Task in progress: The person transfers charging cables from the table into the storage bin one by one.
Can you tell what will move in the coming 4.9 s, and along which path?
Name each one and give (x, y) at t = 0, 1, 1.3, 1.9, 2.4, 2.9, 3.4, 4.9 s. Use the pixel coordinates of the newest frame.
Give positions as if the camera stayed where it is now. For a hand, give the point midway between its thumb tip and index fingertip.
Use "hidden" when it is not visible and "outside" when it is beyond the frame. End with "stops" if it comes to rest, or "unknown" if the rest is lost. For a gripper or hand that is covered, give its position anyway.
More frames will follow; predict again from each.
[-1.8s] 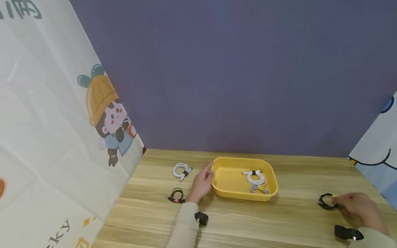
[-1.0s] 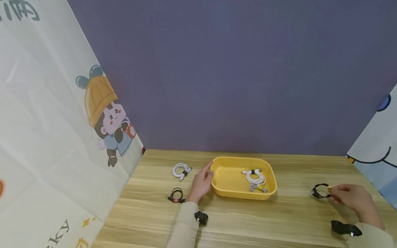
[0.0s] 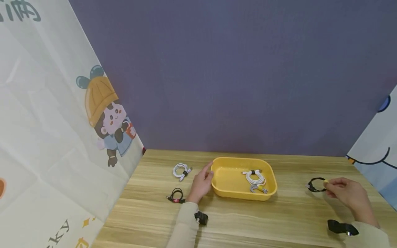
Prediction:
coiled black cable with yellow tie: (318, 185) (314, 179) (313, 178) (308, 176) (306, 175) (304, 174) (302, 173) (292, 171)
right hand: (330, 185) (327, 178) (326, 178) (321, 175) (318, 174) (316, 173) (313, 172) (302, 169)

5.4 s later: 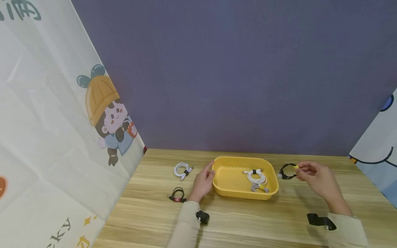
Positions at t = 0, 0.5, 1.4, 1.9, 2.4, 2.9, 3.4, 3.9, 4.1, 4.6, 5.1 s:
coiled black cable with yellow tie: (288, 172) (284, 172) (279, 173) (276, 173) (270, 174) (267, 175) (264, 175) (261, 176) (259, 177) (255, 179) (251, 181)
right hand: (299, 169) (294, 170) (289, 171) (286, 171) (281, 172) (276, 173) (274, 173) (270, 175) (268, 175) (264, 176) (260, 179)

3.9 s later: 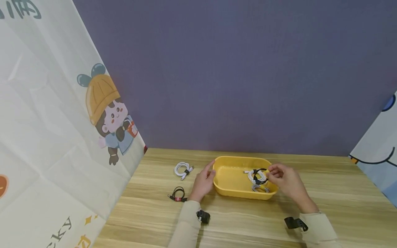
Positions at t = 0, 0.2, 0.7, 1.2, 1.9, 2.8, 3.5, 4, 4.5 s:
coiled black cable with yellow tie: (261, 176) (259, 177) (255, 178) (252, 181) (250, 183) (248, 187) (247, 187) (245, 187) (243, 188)
right hand: (271, 175) (268, 175) (264, 176) (261, 179) (258, 181) (254, 184) (249, 184) (244, 183) (240, 185)

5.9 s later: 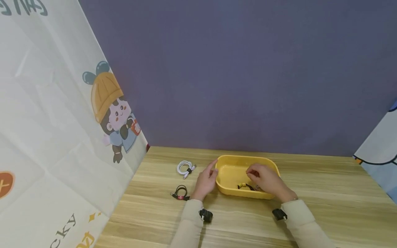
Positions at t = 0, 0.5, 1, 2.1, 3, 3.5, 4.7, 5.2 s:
left hand: (219, 165) (219, 165) (219, 165) (219, 165) (219, 165) (211, 164) (181, 188) (182, 191)
right hand: (250, 176) (277, 167) (280, 169) (281, 170) (281, 170) (281, 167) (281, 170) (280, 170)

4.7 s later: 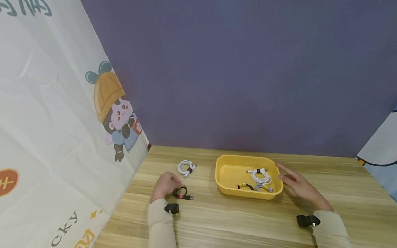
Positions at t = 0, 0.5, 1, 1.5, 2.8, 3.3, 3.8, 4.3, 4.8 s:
coiled black cable with red tie: (181, 193) (181, 192) (182, 193) (186, 188) (198, 175) (199, 168) (200, 167) (205, 166) (214, 164)
left hand: (181, 187) (182, 190) (183, 190) (188, 186) (197, 172) (198, 165) (199, 164) (204, 163) (213, 162)

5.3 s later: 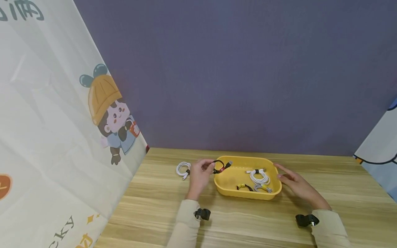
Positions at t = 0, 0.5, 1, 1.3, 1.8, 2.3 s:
coiled black cable with red tie: (218, 167) (222, 169) (226, 173) (228, 176) (228, 178) (229, 182)
left hand: (217, 164) (222, 166) (226, 169) (229, 171) (231, 173) (233, 178)

